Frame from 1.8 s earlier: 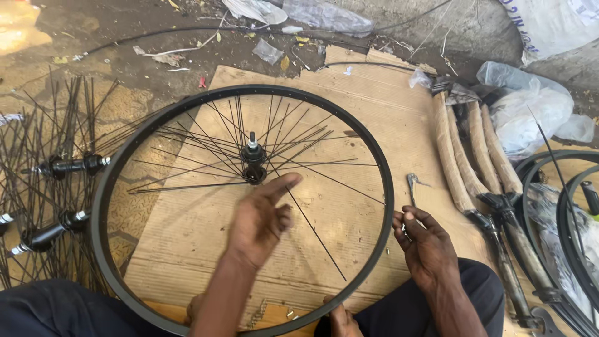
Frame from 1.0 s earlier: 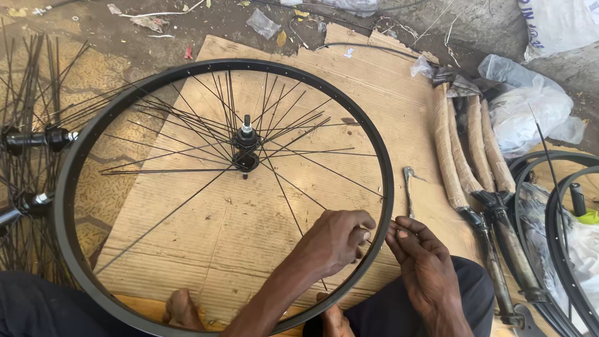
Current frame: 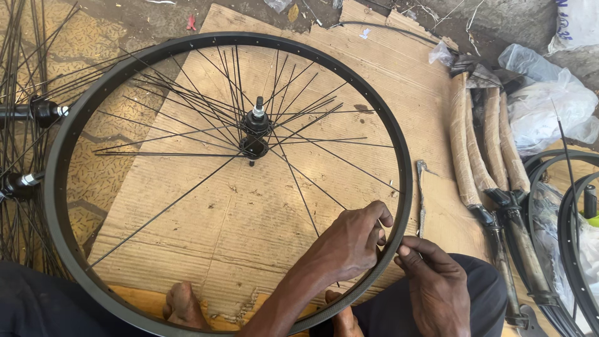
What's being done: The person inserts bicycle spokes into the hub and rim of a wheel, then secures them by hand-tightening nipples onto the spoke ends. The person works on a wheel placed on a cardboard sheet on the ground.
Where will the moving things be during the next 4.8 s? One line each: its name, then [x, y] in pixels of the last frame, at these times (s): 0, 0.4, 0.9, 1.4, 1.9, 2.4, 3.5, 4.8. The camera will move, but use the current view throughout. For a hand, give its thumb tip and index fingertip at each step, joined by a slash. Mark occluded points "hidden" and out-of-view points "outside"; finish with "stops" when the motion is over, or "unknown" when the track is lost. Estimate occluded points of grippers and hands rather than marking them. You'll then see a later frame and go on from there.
left hand: [377, 237]/[383, 225] [376, 241]/[382, 226] [382, 245]/[386, 219] [385, 242]/[388, 212] [388, 236]/[388, 205] [387, 237]/[391, 204] [383, 231]/[389, 203] [323, 211]/[307, 177]
right hand: [409, 251]/[406, 242] [398, 257]/[401, 253] [392, 253]/[393, 245] [395, 255]/[395, 246] [393, 247]/[391, 243] [393, 247]/[391, 246] [389, 244]/[385, 241] [411, 240]/[408, 231]

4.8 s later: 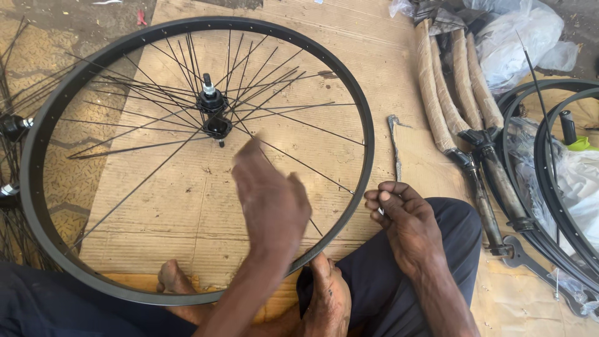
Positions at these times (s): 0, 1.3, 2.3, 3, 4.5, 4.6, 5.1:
left hand: [290, 176]/[267, 145] [333, 161]/[333, 170] [334, 164]/[332, 171] [358, 196]/[360, 169] [352, 193]/[356, 177] [352, 196]/[358, 175] [312, 148]/[315, 124]
right hand: [384, 196]/[381, 189] [369, 214]/[374, 210] [367, 209]/[370, 202] [365, 207]/[363, 202] [363, 210]/[364, 205] [364, 208]/[363, 204] [366, 204]/[363, 205]

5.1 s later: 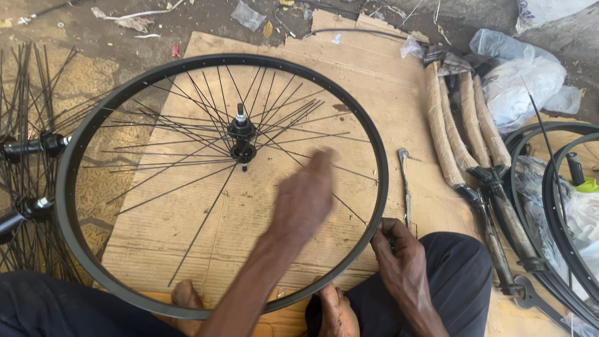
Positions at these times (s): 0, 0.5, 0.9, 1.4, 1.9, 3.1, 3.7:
black spoked bicycle wheel: [225, 182] [221, 183] [222, 181] [233, 185] [236, 191] [232, 192] [227, 191]
left hand: [324, 174]/[327, 151] [230, 144]/[223, 128] [229, 155]/[228, 122] [240, 123]/[253, 125] [251, 148]/[244, 153] [354, 189]/[289, 190] [373, 219]/[381, 216]
right hand: [374, 232]/[371, 232] [372, 234]/[372, 235] [374, 233]/[372, 235] [364, 240]/[348, 261] [404, 193]/[384, 202] [401, 216]/[400, 214] [414, 220]/[407, 213]

